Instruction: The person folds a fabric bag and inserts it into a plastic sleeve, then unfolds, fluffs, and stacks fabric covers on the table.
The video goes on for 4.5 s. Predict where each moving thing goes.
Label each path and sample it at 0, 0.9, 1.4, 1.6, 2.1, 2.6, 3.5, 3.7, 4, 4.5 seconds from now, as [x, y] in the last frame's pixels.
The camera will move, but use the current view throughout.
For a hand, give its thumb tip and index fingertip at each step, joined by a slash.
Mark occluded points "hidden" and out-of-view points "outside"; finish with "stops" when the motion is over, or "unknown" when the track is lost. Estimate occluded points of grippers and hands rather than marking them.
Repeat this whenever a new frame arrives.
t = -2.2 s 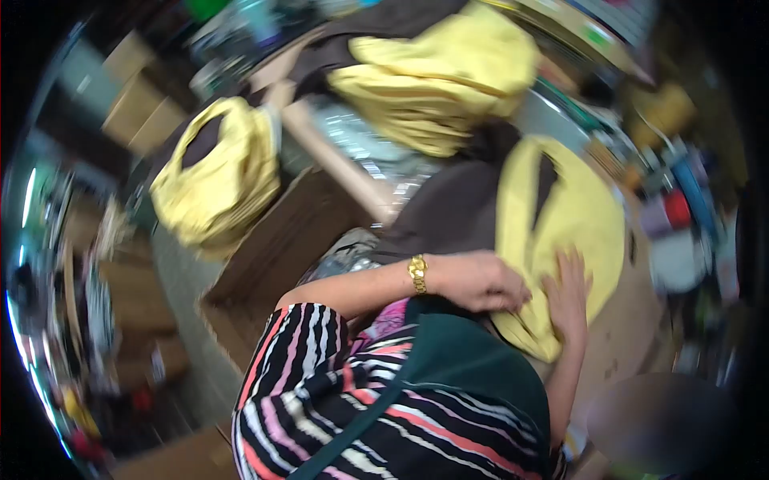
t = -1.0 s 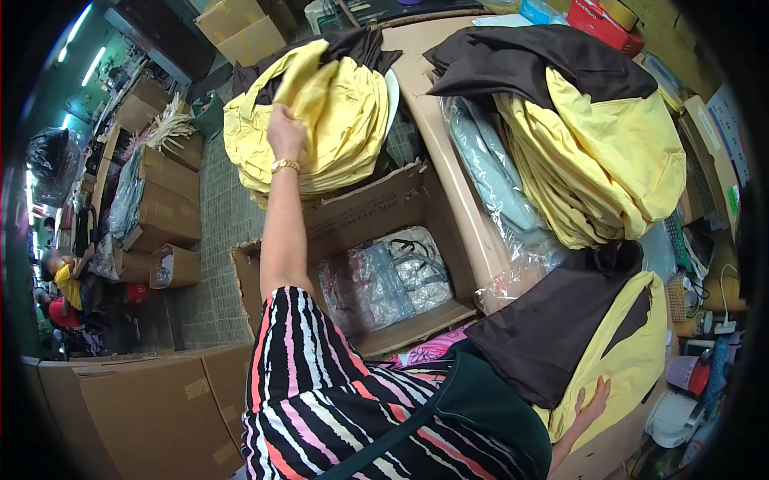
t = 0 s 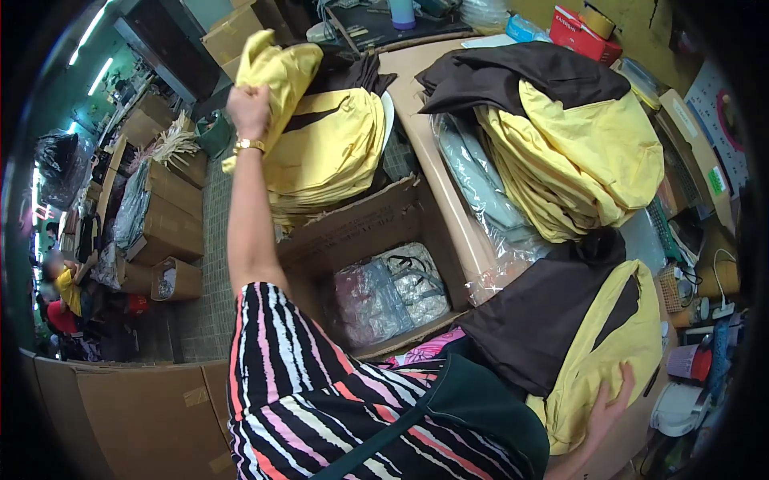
bunch of yellow and brown fabric bags: [579, 330] [562, 356] [550, 371] [584, 395] outside [557, 125] [541, 119] stops
bunch of yellow and brown fabric bags: [279, 86] [631, 376] [603, 360] [649, 331] outside [607, 105] [597, 107] stops
bunch of yellow and brown fabric bags: [322, 130] [322, 130] [322, 130] [322, 130] [322, 130] [322, 130] [307, 133] stops
right hand: [604, 383]/[623, 362] [640, 428]/[652, 403] [630, 400]/[624, 388] [722, 304]/[713, 288] unknown

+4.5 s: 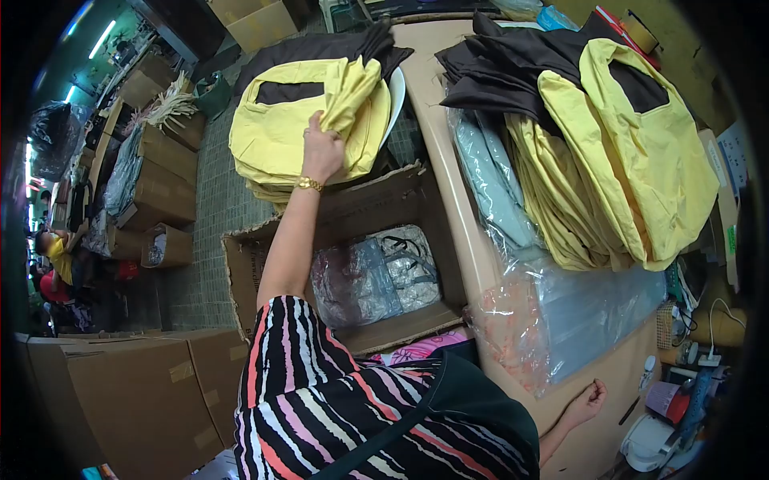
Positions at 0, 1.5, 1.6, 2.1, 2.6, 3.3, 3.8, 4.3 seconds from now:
bunch of yellow and brown fabric bags: [298, 110] [292, 46] [264, 40] hidden [658, 146] [698, 150] [655, 173] [655, 173]
left hand: [341, 142]/[338, 142] [255, 40]/[246, 40] [221, 6]/[218, 6] unknown
right hand: [594, 385]/[596, 381] [603, 359]/[607, 350] [576, 349]/[605, 315] [610, 233]/[697, 159] [658, 218]/[655, 198] [701, 247]/[722, 227] [648, 305]/[667, 287] [615, 408]/[629, 409]

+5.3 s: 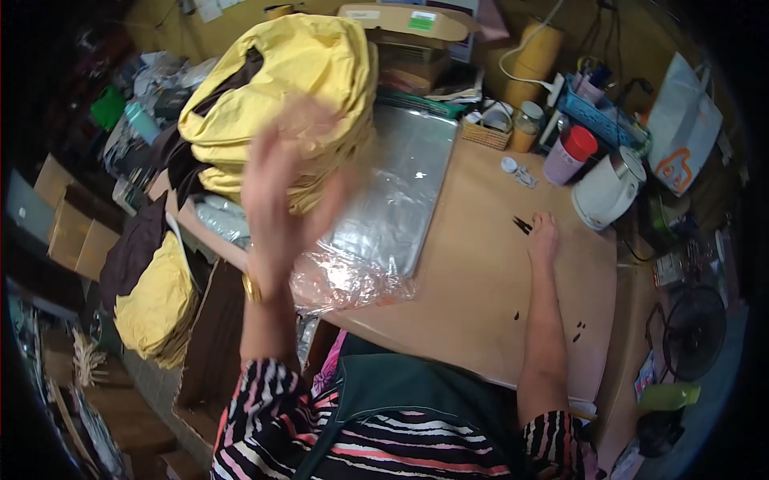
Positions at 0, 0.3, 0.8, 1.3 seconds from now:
single yellow and brown fabric bag: [274, 74] [268, 80] [350, 195] [437, 278]
black thread snips: [524, 226] [522, 230] [601, 261] [507, 318]
left hand: [336, 178]/[318, 120] [261, 97]/[255, 94] [444, 310]/[451, 264] [386, 304]/[391, 271]
right hand: [530, 217]/[535, 215] [519, 235]/[525, 226] [584, 243]/[573, 242] [499, 316]/[486, 299]

